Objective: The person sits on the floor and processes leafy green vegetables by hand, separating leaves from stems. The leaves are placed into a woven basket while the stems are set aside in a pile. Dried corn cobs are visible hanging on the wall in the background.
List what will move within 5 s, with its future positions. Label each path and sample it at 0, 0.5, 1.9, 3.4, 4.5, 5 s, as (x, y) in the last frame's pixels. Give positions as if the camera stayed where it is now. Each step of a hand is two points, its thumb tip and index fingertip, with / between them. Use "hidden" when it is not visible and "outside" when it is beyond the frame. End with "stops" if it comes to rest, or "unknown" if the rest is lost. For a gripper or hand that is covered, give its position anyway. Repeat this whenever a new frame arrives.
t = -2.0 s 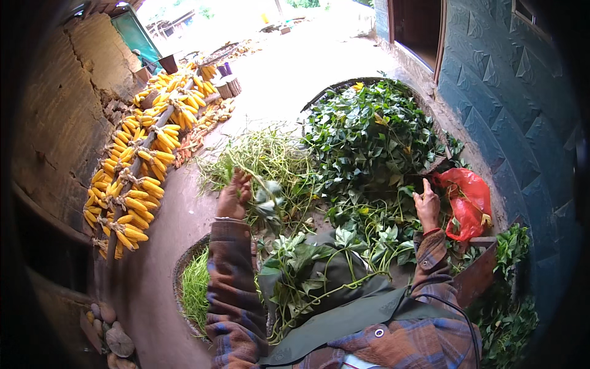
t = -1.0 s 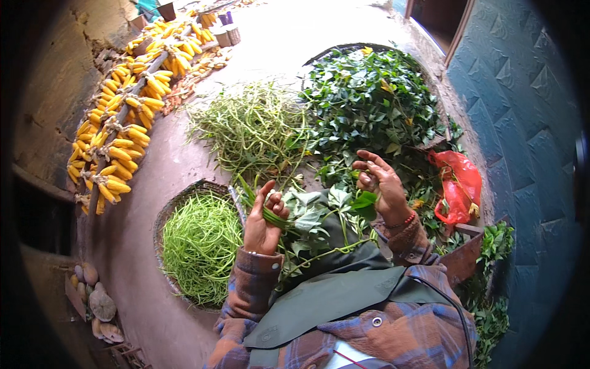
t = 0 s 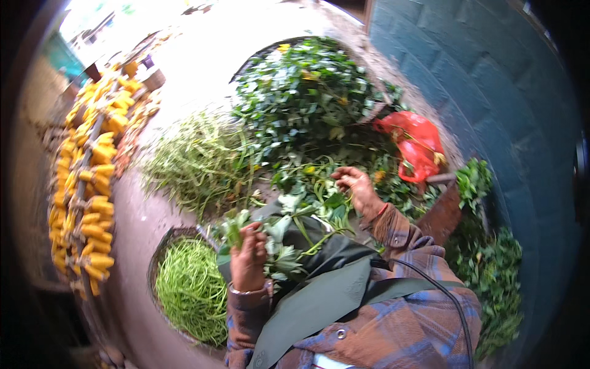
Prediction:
bunch of leaf stalks: (247, 238) (241, 243) (178, 304) (234, 284) (234, 273) (236, 272)
long leafy vine: (300, 240) (300, 240) (259, 266) (236, 244) (243, 224) (248, 227)
small leafy shoot tip: (337, 198) (463, 196) hidden hidden hidden hidden
left hand: (249, 229)/(257, 223) (214, 235)/(221, 224) (148, 313)/(144, 305) (228, 267)/(233, 266) (229, 260)/(230, 259) (229, 260)/(233, 262)
right hand: (343, 179)/(340, 170) (467, 196)/(467, 192) (294, 268)/(288, 265) (262, 259)/(254, 252) (276, 212)/(274, 204) (276, 210)/(270, 205)

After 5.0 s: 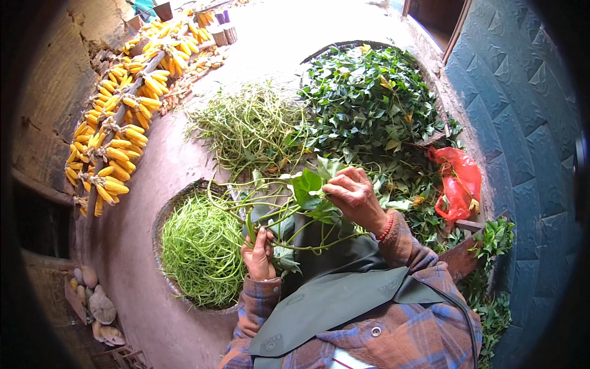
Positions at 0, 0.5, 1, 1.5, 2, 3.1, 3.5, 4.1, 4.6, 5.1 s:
bunch of leaf stalks: (264, 244) (265, 244) (265, 245) (268, 247) (265, 245) (263, 238) (272, 245) (275, 244) (279, 239) (273, 242)
long leafy vine: (293, 203) (291, 205) (294, 210) (292, 202) (301, 198) (299, 196) (300, 197) (282, 203) (271, 200) (286, 203)
small leafy shoot tip: hidden hidden hidden (389, 171) (423, 179) (469, 252) hidden hidden hidden hidden
left hand: (261, 229)/(264, 233) (262, 229)/(263, 233) (265, 229)/(264, 231) (260, 231)/(259, 232) (257, 227)/(257, 230) (249, 223)/(253, 224) (266, 226)/(266, 226) (280, 229)/(279, 227) (290, 232)/(291, 227) (278, 227)/(281, 226)
right hand: (331, 196)/(329, 188) (332, 205)/(326, 205) (333, 222)/(330, 216) (400, 160)/(397, 161) (438, 179)/(437, 177) (470, 259)/(473, 260) (481, 242)/(484, 241) (321, 230)/(311, 224) (298, 228)/(294, 224) (415, 120)/(409, 116)

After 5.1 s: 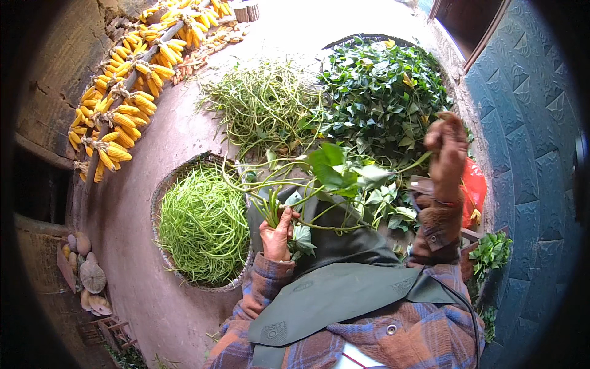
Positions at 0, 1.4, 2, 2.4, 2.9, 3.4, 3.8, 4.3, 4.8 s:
bunch of leaf stalks: (281, 224) (289, 219) (300, 212) (289, 223) stops
long leafy vine: (300, 184) (291, 180) (295, 165) (314, 182) (300, 184) (293, 183) (303, 190) (307, 183) (295, 187)
single leaf with stalk: hidden hidden hidden (405, 168) (414, 140) hidden hidden hidden hidden
left hand: (289, 209)/(291, 208) (301, 211)/(302, 208) (315, 203)/(315, 199) (291, 208)/(292, 206) (292, 209)/(291, 205) (295, 212)/(297, 207) (294, 214)/(294, 211) (289, 210)/(289, 208) (288, 211)/(294, 206)
right hand: (441, 120)/(435, 115) (338, 205)/(324, 189) (332, 176)/(334, 175) (429, 143)/(428, 141) (431, 120)/(432, 113) (335, 181)/(332, 172) (384, 136)/(385, 137) (401, 148)/(400, 150) (399, 158)/(398, 160)

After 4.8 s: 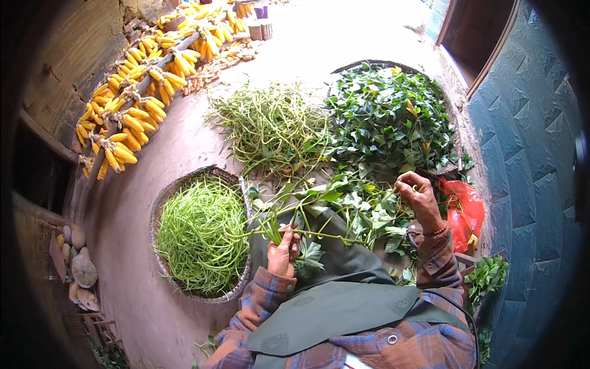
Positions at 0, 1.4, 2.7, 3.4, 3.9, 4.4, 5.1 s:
bunch of leaf stalks: (288, 242) (286, 242) (308, 250) (307, 243) (303, 243) stops
long leafy vine: (297, 207) (296, 208) (273, 230) (330, 217) (301, 208) stops
left hand: (289, 229)/(294, 225) (290, 227)/(296, 224) (326, 255)/(329, 243) (319, 245)/(322, 253) (311, 241)/(317, 247) (314, 246)/(315, 255) (312, 245)/(318, 254)
right hand: (398, 183)/(397, 186) (362, 223)/(360, 221) (278, 225)/(270, 217) (332, 174)/(329, 173) (328, 184)/(328, 185) (309, 214)/(304, 211) (323, 222)/(307, 216)

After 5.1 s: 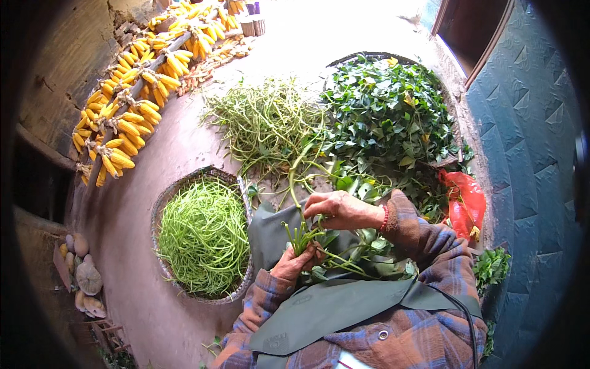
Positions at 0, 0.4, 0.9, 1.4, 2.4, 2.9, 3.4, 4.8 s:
bunch of leaf stalks: (301, 245) (301, 250) (306, 250) (293, 242) (286, 237) (252, 217) (250, 221) (241, 231)
long leafy vine: (301, 210) (303, 218) (311, 215) (310, 232) (290, 225) (290, 233) stops
left hand: (313, 245)/(319, 254) (312, 251)/(320, 258) (312, 253)/(318, 264) (299, 235)/(307, 243) (299, 235)/(294, 230) (254, 207)/(250, 205) (255, 211)/(250, 204) (224, 222)/(226, 206)
right hand: (323, 221)/(306, 216) (319, 235)/(317, 229) (333, 197)/(329, 194) (367, 190)/(362, 190) (308, 235)/(312, 231) (321, 235)/(317, 224) (330, 241)/(316, 226) (345, 248)/(339, 242)

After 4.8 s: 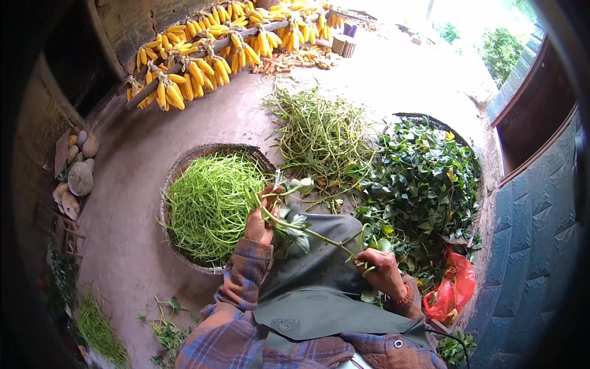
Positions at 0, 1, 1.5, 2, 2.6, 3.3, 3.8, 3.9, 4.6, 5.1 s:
bunch of leaf stalks: (275, 214) (240, 238) (324, 266) (317, 272) stops
long leafy vine: (318, 236) (426, 192) (354, 200) (306, 239) (299, 243) (314, 234) (346, 233) (324, 245) (336, 224) (322, 229)
left hand: (264, 198)/(272, 185) (267, 243)/(274, 229) (346, 283)/(354, 261) (287, 224)/(297, 218) (278, 204)/(272, 192) (271, 198)/(270, 196) (156, 169)/(165, 170) (185, 168)/(191, 168) (307, 215)/(315, 220) (325, 229)/(336, 231)
right hand: (360, 269)/(359, 261) (430, 229)/(431, 227) (392, 244)/(396, 241) (359, 276)/(356, 271) (360, 286)/(358, 277) (371, 289)/(370, 283) (380, 290)/(378, 284) (367, 289)/(367, 285) (377, 262)/(376, 259) (363, 257)/(350, 235)

